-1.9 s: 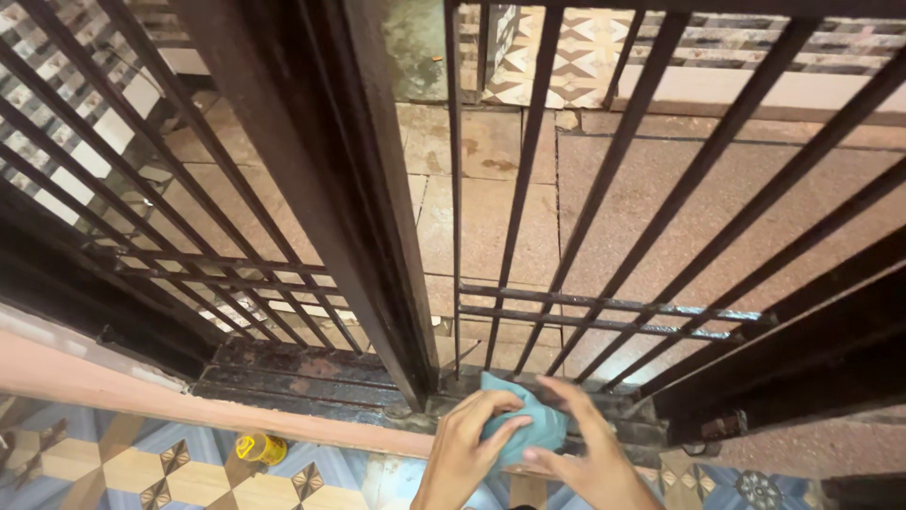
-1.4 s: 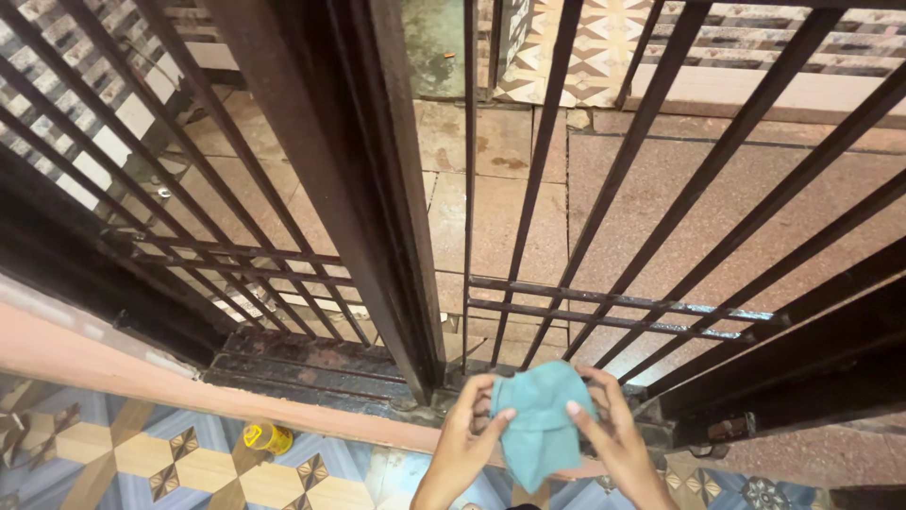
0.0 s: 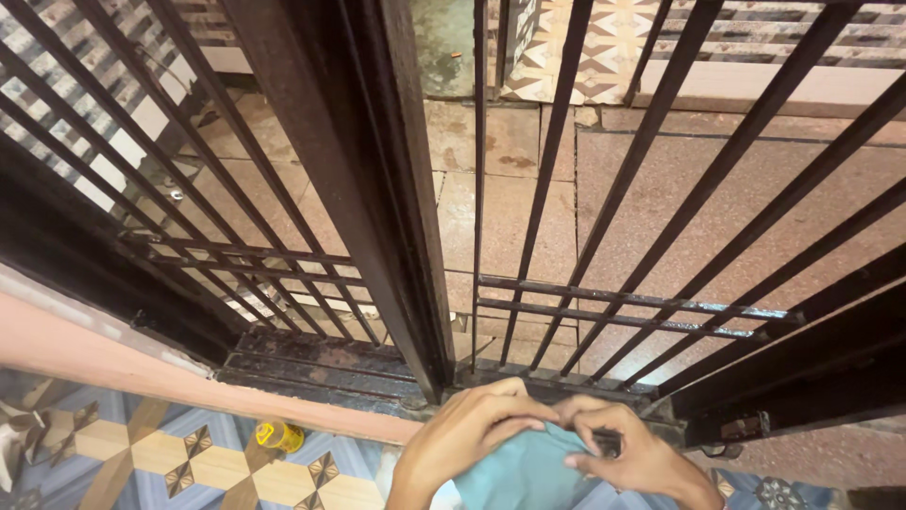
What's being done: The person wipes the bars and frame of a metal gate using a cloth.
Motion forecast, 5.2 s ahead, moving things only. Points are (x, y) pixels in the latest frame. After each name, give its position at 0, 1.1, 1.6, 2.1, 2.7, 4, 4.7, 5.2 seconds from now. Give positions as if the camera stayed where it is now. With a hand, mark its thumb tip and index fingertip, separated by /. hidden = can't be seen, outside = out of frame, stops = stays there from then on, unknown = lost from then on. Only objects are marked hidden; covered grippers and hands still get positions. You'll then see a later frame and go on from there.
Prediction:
light blue cloth: (524, 470) (594, 421) (556, 464) (566, 440) (557, 401) (541, 386) (568, 443) (566, 438)
left hand: (536, 432)/(547, 414) (534, 444)/(529, 424) (492, 420)/(475, 411) (493, 420)/(489, 407) (564, 416)/(559, 408) (553, 413)/(554, 400) (545, 418)/(535, 401) (545, 418)/(541, 385)
right hand: (570, 472)/(588, 441) (632, 442)/(635, 429) (640, 452)/(631, 444) (646, 463)/(645, 448) (586, 424)/(587, 405) (564, 429)/(563, 397) (591, 423)/(582, 408) (588, 422)/(580, 409)

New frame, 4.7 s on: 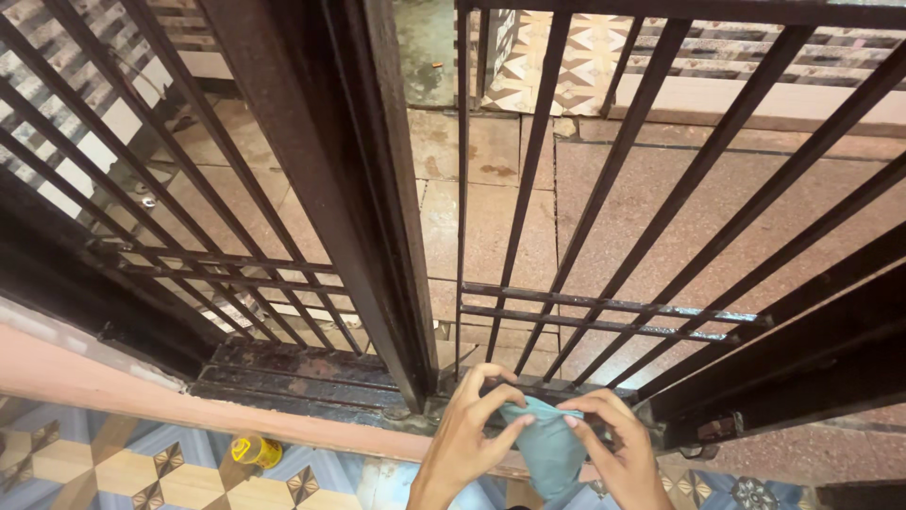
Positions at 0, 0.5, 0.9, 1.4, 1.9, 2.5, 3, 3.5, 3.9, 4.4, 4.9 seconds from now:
light blue cloth: (549, 445) (548, 439) (537, 439) (552, 417) (532, 447) (545, 460) (544, 427) (542, 426) (551, 443) (594, 458) (757, 355)
left hand: (527, 420)/(517, 403) (526, 420)/(522, 387) (525, 418)/(504, 403) (542, 394)/(525, 353) (520, 413)/(521, 404) (498, 437)/(511, 441) (530, 440)/(523, 406) (501, 429)/(505, 403) (523, 435)/(507, 398) (556, 451)/(552, 428) (482, 365)/(475, 343)
right hand: (571, 424)/(563, 410) (568, 423)/(561, 410) (582, 414)/(577, 407) (541, 445)/(544, 407) (558, 425)/(548, 415) (579, 438)/(569, 440) (601, 417)/(569, 403) (568, 427)/(565, 400) (598, 445)/(566, 423) (592, 469)/(592, 450) (751, 363)/(766, 327)

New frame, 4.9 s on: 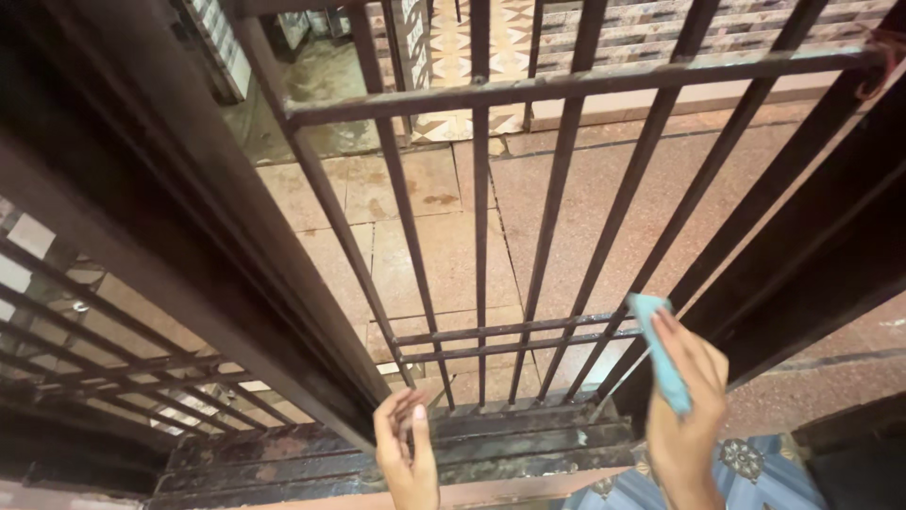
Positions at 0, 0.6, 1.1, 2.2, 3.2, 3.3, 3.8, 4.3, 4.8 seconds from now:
light blue cloth: (660, 351) (632, 347) (609, 350) (587, 357) (630, 354) (625, 352) (598, 359) (598, 364) (661, 375)
left hand: (425, 413)/(416, 392) (433, 395)/(392, 376) (427, 386)/(386, 353) (402, 346)/(395, 333) (397, 347)/(406, 351) stops
right hand: (657, 359)/(661, 324) (638, 365)/(629, 308) (625, 382)/(590, 319) (598, 387)/(559, 328) (636, 391)/(618, 322) (637, 394)/(613, 321) (603, 397)/(595, 331) (601, 406)/(581, 334) (661, 391)/(662, 345)

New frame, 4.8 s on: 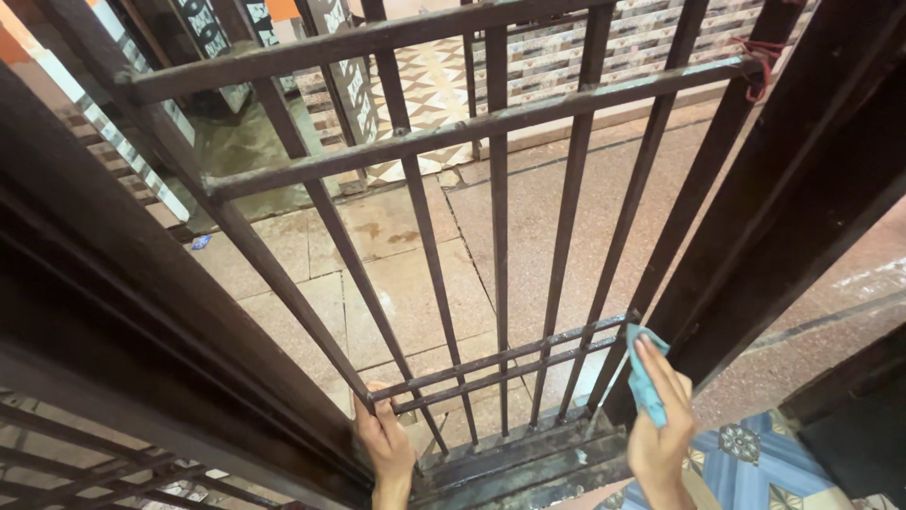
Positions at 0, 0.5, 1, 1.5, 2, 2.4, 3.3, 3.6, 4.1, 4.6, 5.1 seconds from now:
light blue cloth: (646, 374) (609, 369) (578, 437) (542, 433) (538, 447) (518, 441) (514, 461) (511, 453) (484, 461) (486, 467) (495, 460)
right hand: (649, 389)/(640, 344) (621, 389)/(597, 340) (581, 451)/(580, 412) (558, 468)/(541, 411) (555, 483)/(538, 426) (533, 477)/(511, 418) (535, 481)/(513, 415) (532, 472)/(513, 411) (502, 476)/(480, 415) (507, 483)/(491, 413) (507, 474)/(483, 412)

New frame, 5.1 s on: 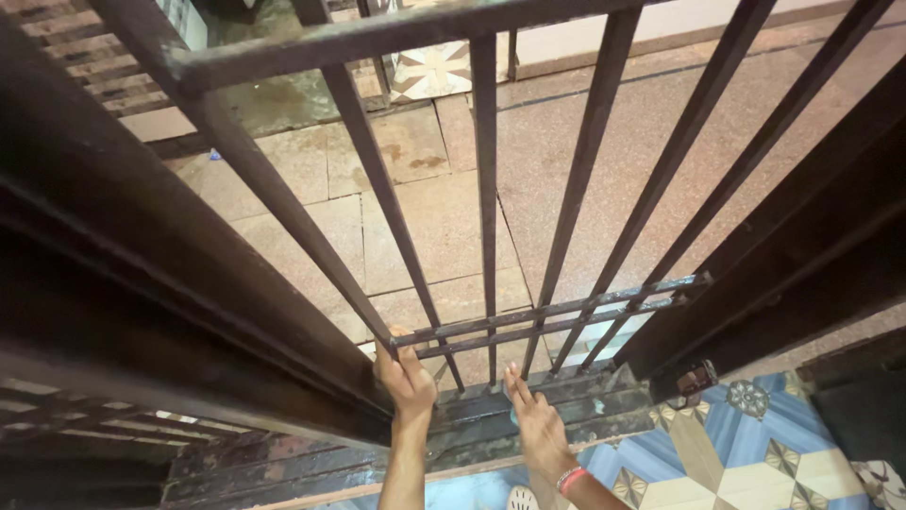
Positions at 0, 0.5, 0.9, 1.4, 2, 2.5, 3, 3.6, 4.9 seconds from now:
light blue cloth: (514, 414) (498, 420) (511, 412) (549, 425) (605, 396) (572, 390) (563, 392) (562, 394) (601, 389)
right hand: (525, 428)/(506, 365) (521, 420)/(497, 376) (522, 416)/(498, 376) (551, 437)/(549, 396) (591, 400)/(598, 379) (571, 393)/(573, 372) (569, 397)/(565, 368) (573, 404)/(565, 368) (615, 414)/(596, 363)

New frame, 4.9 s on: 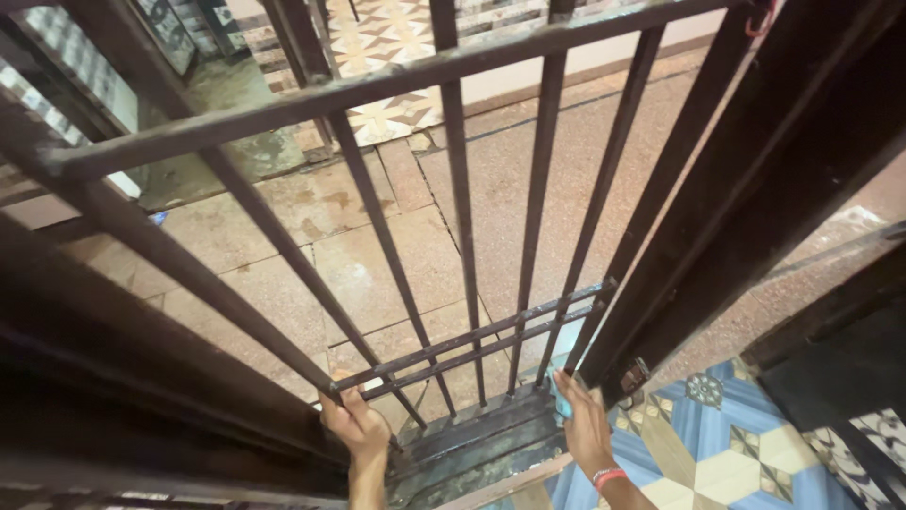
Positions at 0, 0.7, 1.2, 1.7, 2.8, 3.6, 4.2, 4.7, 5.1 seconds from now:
light blue cloth: (561, 397) (575, 426) (551, 424) (577, 406) (541, 429) (562, 412) (532, 422) (560, 413) (541, 422)
right hand: (577, 419)/(552, 372) (583, 450)/(569, 412) (562, 454)/(540, 409) (587, 435)/(570, 393) (562, 458)/(531, 426) (572, 437)/(545, 404) (557, 432)/(534, 406) (566, 427)/(546, 402) (560, 450)/(532, 403)

